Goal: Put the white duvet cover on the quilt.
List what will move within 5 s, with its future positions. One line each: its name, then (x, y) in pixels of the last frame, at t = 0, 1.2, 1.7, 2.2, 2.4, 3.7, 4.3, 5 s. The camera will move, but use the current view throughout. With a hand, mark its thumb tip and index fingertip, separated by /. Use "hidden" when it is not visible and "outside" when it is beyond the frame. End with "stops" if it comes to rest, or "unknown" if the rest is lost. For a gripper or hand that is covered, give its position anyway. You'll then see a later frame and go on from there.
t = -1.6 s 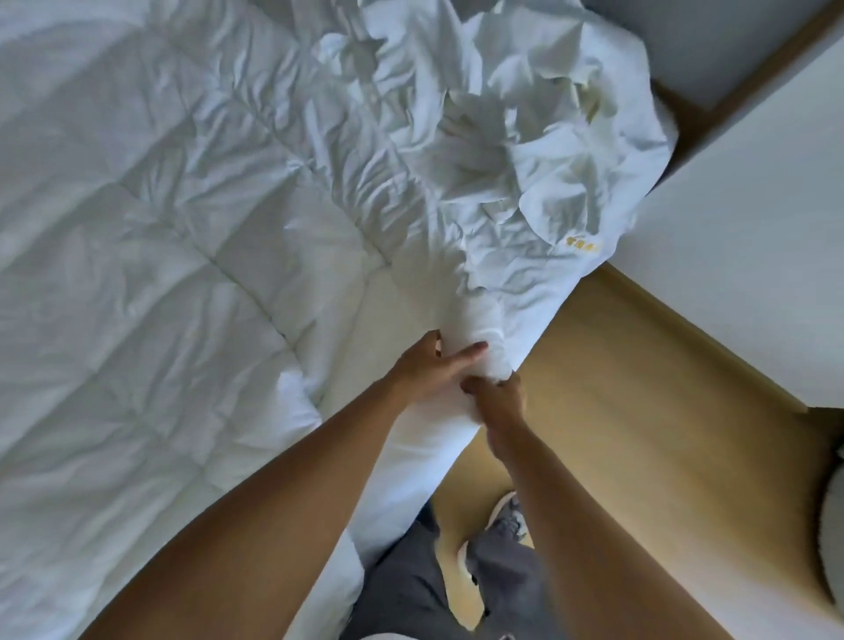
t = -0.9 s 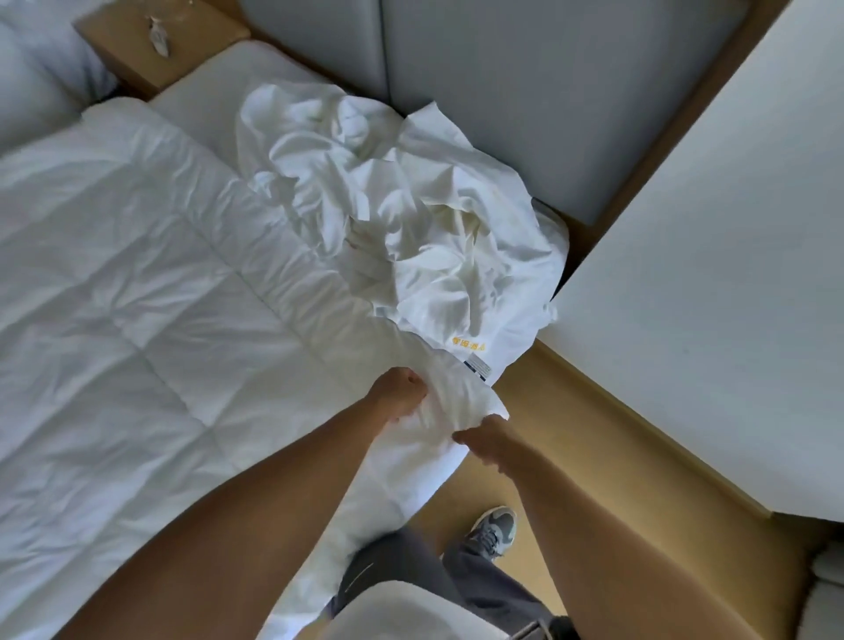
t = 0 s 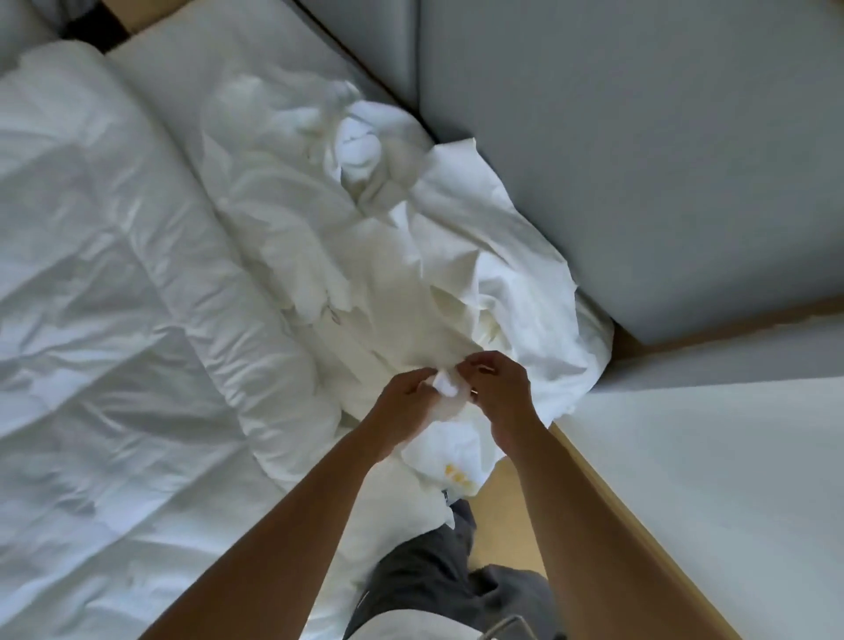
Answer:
white duvet cover with gold lettering: (409, 277) (417, 306) (459, 300) (411, 313) (390, 328) (337, 273) (358, 247) (387, 249)
left hand: (444, 394)/(454, 394) (498, 251)/(518, 225) (568, 354)/(558, 322) (422, 334)/(433, 318) (370, 319)/(387, 319) unknown
right hand: (455, 370)/(461, 361) (501, 183)/(502, 166) (603, 136)/(679, 102) (507, 197)/(436, 141) (361, 374)/(318, 300) outside (236, 80)/(203, 117) (283, 100)/(268, 158)

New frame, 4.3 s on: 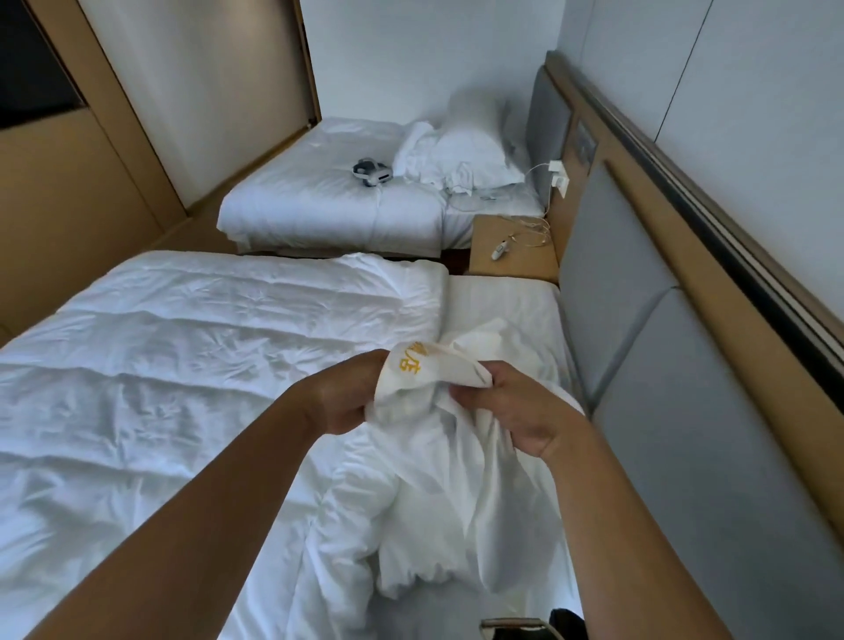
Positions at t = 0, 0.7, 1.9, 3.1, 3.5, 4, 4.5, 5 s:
white duvet cover with gold lettering: (462, 455) (476, 469) (353, 461) (367, 465) (361, 447) (378, 426) (363, 408) (373, 383)
left hand: (426, 374)/(445, 378) (428, 406)/(449, 412) (363, 400)/(375, 399) (353, 419)/(376, 414) (355, 381)/(390, 357) (369, 350)/(386, 352) (366, 310)/(364, 310) (373, 313)/(370, 315)
right hand: (442, 392)/(431, 389) (446, 407)/(438, 408) (355, 407)/(371, 391) (405, 399)/(389, 391) (356, 431)/(356, 409) (408, 334)/(409, 332) (414, 339)/(400, 329) (425, 283)/(411, 283)

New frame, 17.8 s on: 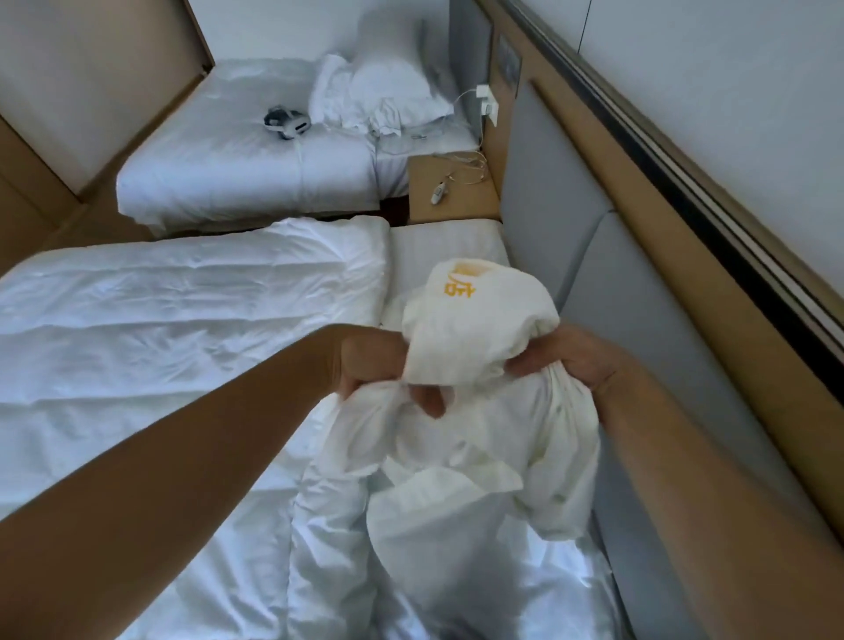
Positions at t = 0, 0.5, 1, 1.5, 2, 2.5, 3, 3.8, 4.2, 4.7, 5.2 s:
white duvet cover with gold lettering: (462, 429) (397, 410) (329, 395) (304, 374) (380, 342) (399, 321) (397, 342) (397, 350) (396, 349) (397, 341) (374, 363)
left hand: (423, 436)/(448, 424) (355, 367)/(394, 343) (299, 370)/(331, 354) (293, 314)/(313, 288) (363, 304)/(364, 282) (317, 301)/(386, 290) (336, 311)/(379, 309) (347, 318)/(371, 310) (346, 310)/(376, 299) (369, 304)/(388, 280) (336, 242)/(373, 296)
right hand: (514, 374)/(493, 348) (424, 400)/(405, 360) (390, 345)/(361, 313) (345, 296)/(351, 275) (430, 309)/(411, 276) (451, 259)/(425, 239) (438, 271)/(410, 252) (437, 337)/(408, 302) (430, 314)/(405, 286) (416, 312)/(409, 280) (432, 288)/(437, 288)

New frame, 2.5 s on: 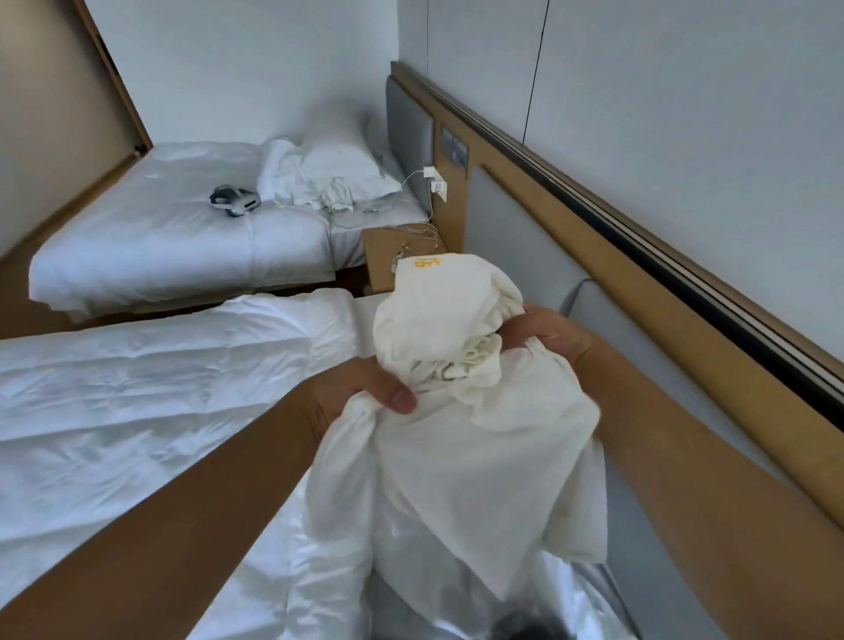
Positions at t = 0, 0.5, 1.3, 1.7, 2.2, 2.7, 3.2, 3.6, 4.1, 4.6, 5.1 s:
white duvet cover with gold lettering: (462, 429) (449, 448) (446, 457) (440, 454) (437, 443) (422, 476) (451, 510) (434, 526) (421, 523) (415, 532) (393, 580)
left hand: (392, 426)/(446, 396) (390, 426)/(414, 408) (387, 426)/(414, 413) (383, 416)/(416, 400) (407, 406)/(423, 375) (390, 349)/(416, 398) (441, 509)/(426, 453) (413, 446)/(424, 431) (410, 437)/(415, 444) (411, 410)/(408, 419) (363, 507)/(370, 490)
right hand: (494, 349)/(466, 331) (479, 363)/(448, 345) (488, 435)/(445, 397) (472, 409)/(434, 378) (453, 407)/(435, 370) (464, 378)/(470, 377) (468, 390)/(479, 406) (445, 417)/(457, 429) (437, 418)/(447, 428) (431, 436)/(436, 454) (421, 463)/(420, 484)

